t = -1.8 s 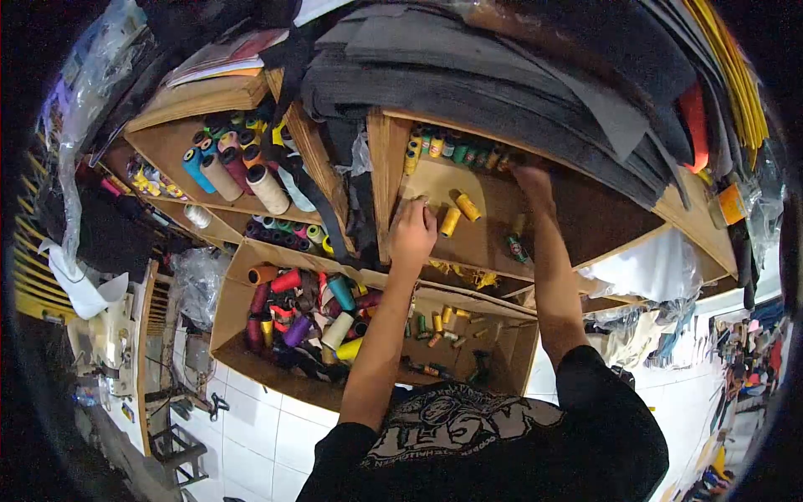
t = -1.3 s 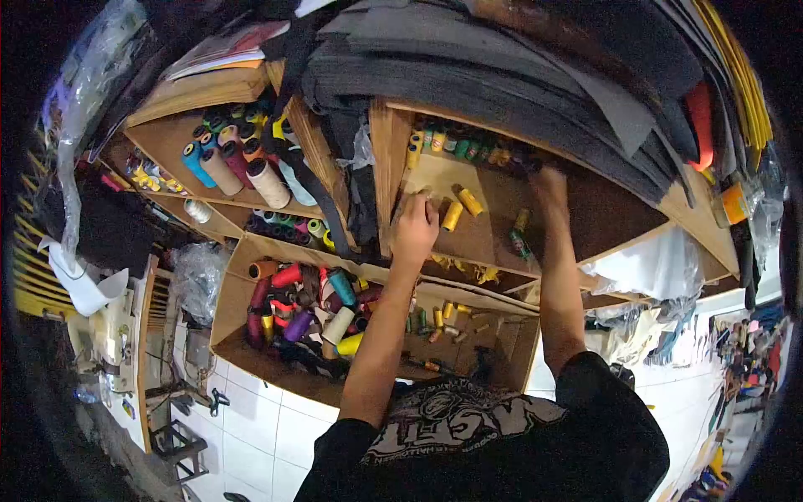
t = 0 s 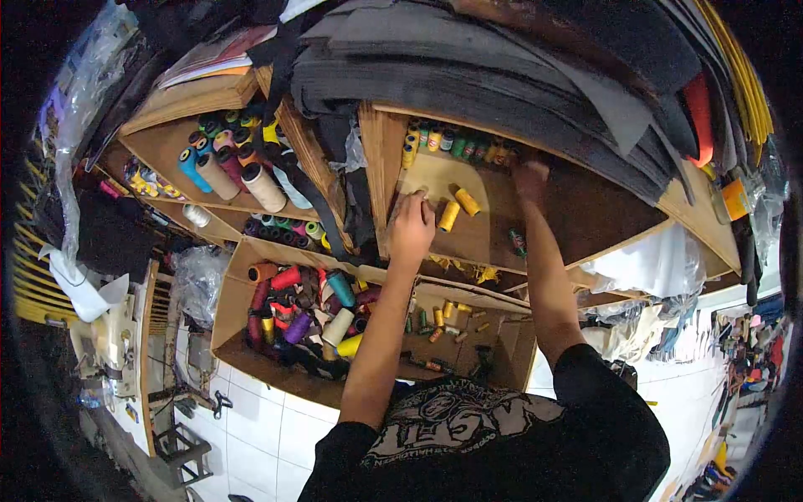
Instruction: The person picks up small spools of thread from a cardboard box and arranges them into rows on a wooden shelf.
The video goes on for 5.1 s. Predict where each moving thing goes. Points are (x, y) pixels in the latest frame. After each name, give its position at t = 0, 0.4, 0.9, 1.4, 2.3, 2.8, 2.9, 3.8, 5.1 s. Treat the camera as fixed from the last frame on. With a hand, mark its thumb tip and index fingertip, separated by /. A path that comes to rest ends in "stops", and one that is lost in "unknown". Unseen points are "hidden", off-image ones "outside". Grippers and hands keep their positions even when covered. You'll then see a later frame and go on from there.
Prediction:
green thread spool: (518, 242) (518, 242) (532, 181) (455, 157) (421, 146) (422, 148) (423, 145) stops
right hand: (509, 153)/(524, 155) (514, 199)/(526, 191) (523, 189)/(533, 179) (468, 157)/(471, 141) (429, 142)/(433, 132) (430, 148)/(432, 137) (431, 147)/(434, 139) (428, 144)/(431, 132) (456, 180)/(466, 158)

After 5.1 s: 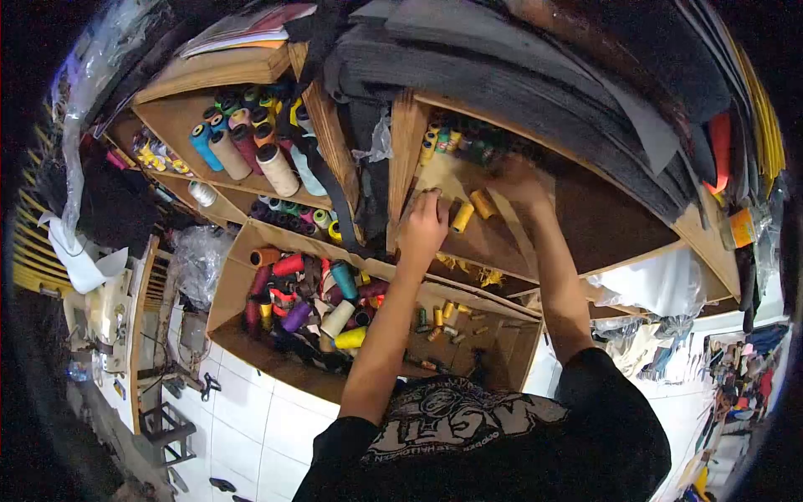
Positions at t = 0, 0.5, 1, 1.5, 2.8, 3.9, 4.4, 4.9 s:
yellow thread spool: (482, 203) (475, 194) (478, 180) (465, 159) (455, 143) stops
yellow thread spool: (463, 216) (463, 216) (463, 216) (463, 216) (463, 216) (481, 218) (484, 161) (467, 152)
right hand: (474, 181)/(484, 161) (476, 202)/(480, 190) (468, 196)/(481, 181) (457, 163)/(466, 163) (444, 157)/(458, 167) (473, 218)/(482, 217) (485, 163)/(492, 151) (471, 149)/(471, 134)

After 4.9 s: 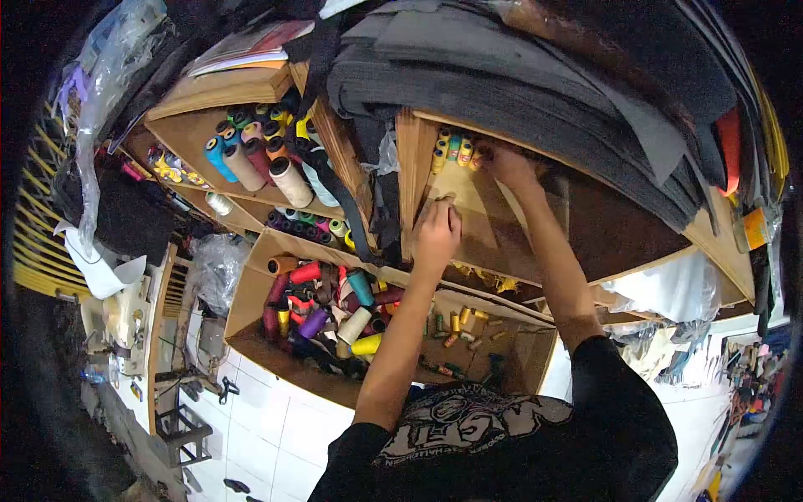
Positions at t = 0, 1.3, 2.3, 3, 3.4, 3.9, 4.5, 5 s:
white thread spool: hidden hidden hidden hidden hidden (567, 252) (533, 240) (540, 238)
green thread spool: hidden hidden hidden hidden (482, 343) (534, 260) (504, 240) (494, 233)
green thread spool: hidden hidden hidden hidden (475, 329) (544, 233) (525, 241) (512, 246)
left hand: (452, 211)/(450, 199) (455, 212)/(451, 203) (451, 343)/(438, 319) (467, 346)/(459, 326) (487, 351)/(481, 332) (547, 287)/(550, 243) (512, 253)/(513, 228) (502, 238)/(500, 219)
right hand: (482, 156)/(482, 141) (497, 198)/(499, 188) (454, 343)/(469, 327) (466, 324)/(457, 329) (489, 335)/(477, 335) (553, 248)/(553, 240) (522, 238)/(536, 228) (525, 245)/(553, 216)

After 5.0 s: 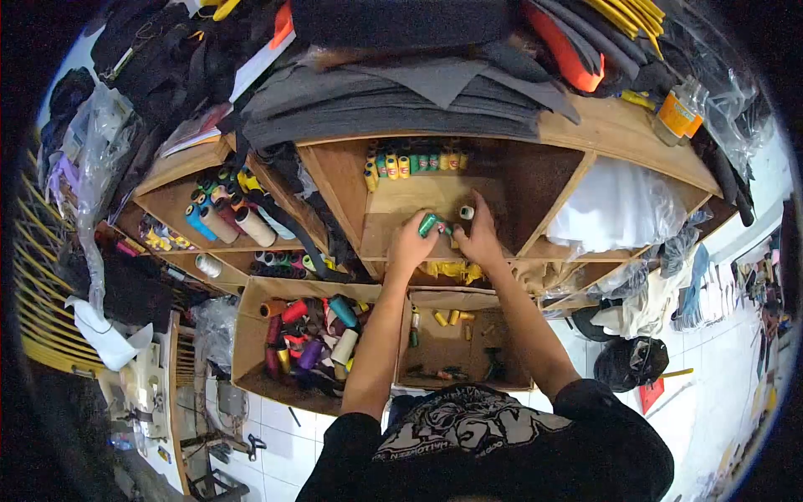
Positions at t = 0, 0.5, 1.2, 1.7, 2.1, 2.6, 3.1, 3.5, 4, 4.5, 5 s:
white thread spool: (467, 215) (479, 206) (460, 185) (423, 167) (417, 168) stops
green thread spool: (428, 225) (418, 220) (418, 219) (418, 219) (418, 220) (418, 219) (416, 221) (417, 218) (424, 188) (437, 184) (428, 167)
green thread spool: (445, 230) (441, 225) (441, 225) (441, 225) (441, 225) (441, 225) (441, 225) (441, 225) (441, 225) (439, 238) (426, 223)
left hand: (436, 226)/(430, 211) (429, 220)/(419, 207) (426, 219)/(418, 208) (427, 219)/(417, 209) (426, 221)/(416, 210) (426, 221)/(416, 209) (426, 219)/(406, 197) (430, 220)/(401, 191) (433, 221)/(407, 198) (446, 237)/(441, 216) (437, 231)/(430, 219)
right hand: (457, 226)/(476, 193) (473, 221)/(483, 194) (467, 195)/(468, 179) (426, 173)/(429, 160) (421, 172)/(415, 161) (418, 168)/(411, 157) (413, 204)/(414, 196) (423, 217)/(418, 206) (431, 194)/(430, 179) (440, 189)/(449, 175) (430, 167)/(434, 157)

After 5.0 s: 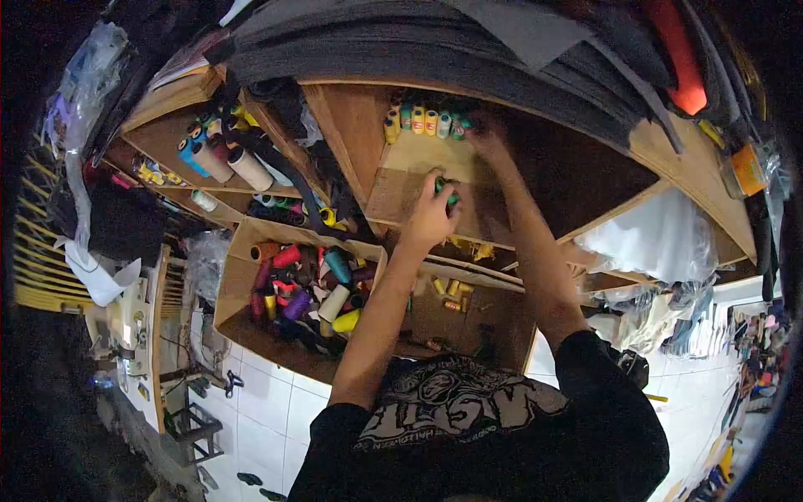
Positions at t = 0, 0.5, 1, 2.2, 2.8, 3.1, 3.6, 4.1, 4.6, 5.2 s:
green thread spool: (447, 192) (447, 196) (448, 195) (451, 199) (450, 198) (451, 196) (451, 197) (460, 184) (456, 185) (460, 180)
thin beige thread spool: (518, 210) (518, 210) (518, 210) (480, 156) (471, 134) stops
left hand: (458, 205)/(452, 188) (456, 205)/(449, 189) (456, 206)/(448, 189) (457, 204)/(448, 179) (458, 207)/(445, 183) (459, 206)/(446, 183) (460, 205)/(443, 164) (465, 210)/(446, 161) (455, 195)/(447, 177) (452, 190)/(447, 178)
right hand: (462, 128)/(469, 118) (456, 132)/(455, 117) (473, 132)/(472, 111) (482, 164)/(481, 148) (469, 131)/(468, 117) (464, 130)/(461, 117) (464, 165)/(467, 150) (461, 197)/(460, 176) (471, 187)/(470, 171) (460, 196)/(463, 181)

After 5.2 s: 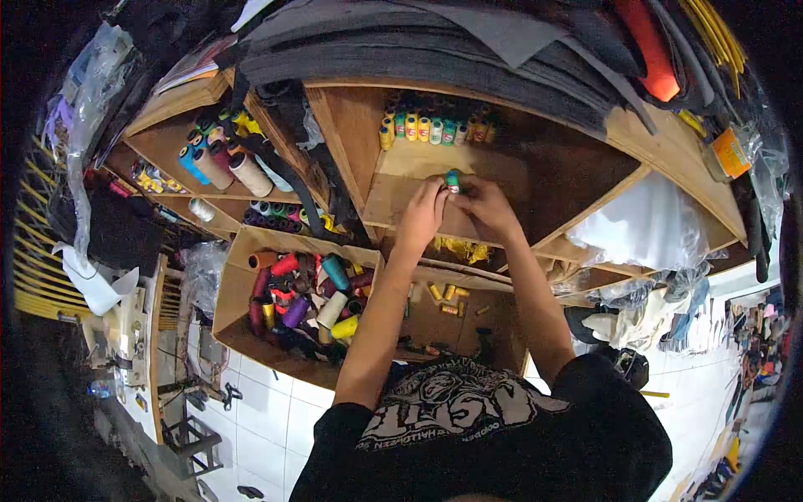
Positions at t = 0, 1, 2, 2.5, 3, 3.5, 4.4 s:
green thread spool: (453, 182) (472, 139) stops
bunch of small yellow spools: (448, 297) (448, 297) (448, 297) (448, 297) (450, 306) (452, 314) (453, 315)
left hand: (445, 192)/(440, 180) (442, 190)/(437, 179) (449, 292)/(451, 279) (425, 289)/(415, 278) (417, 297)/(414, 294) (423, 294)/(419, 283) (433, 294)/(434, 288)
right hand: (453, 197)/(456, 184) (462, 142)/(475, 134) (478, 322)/(479, 308) (456, 303)/(452, 288) (430, 311)/(431, 296) (452, 325)/(452, 308) (453, 323)/(455, 307)

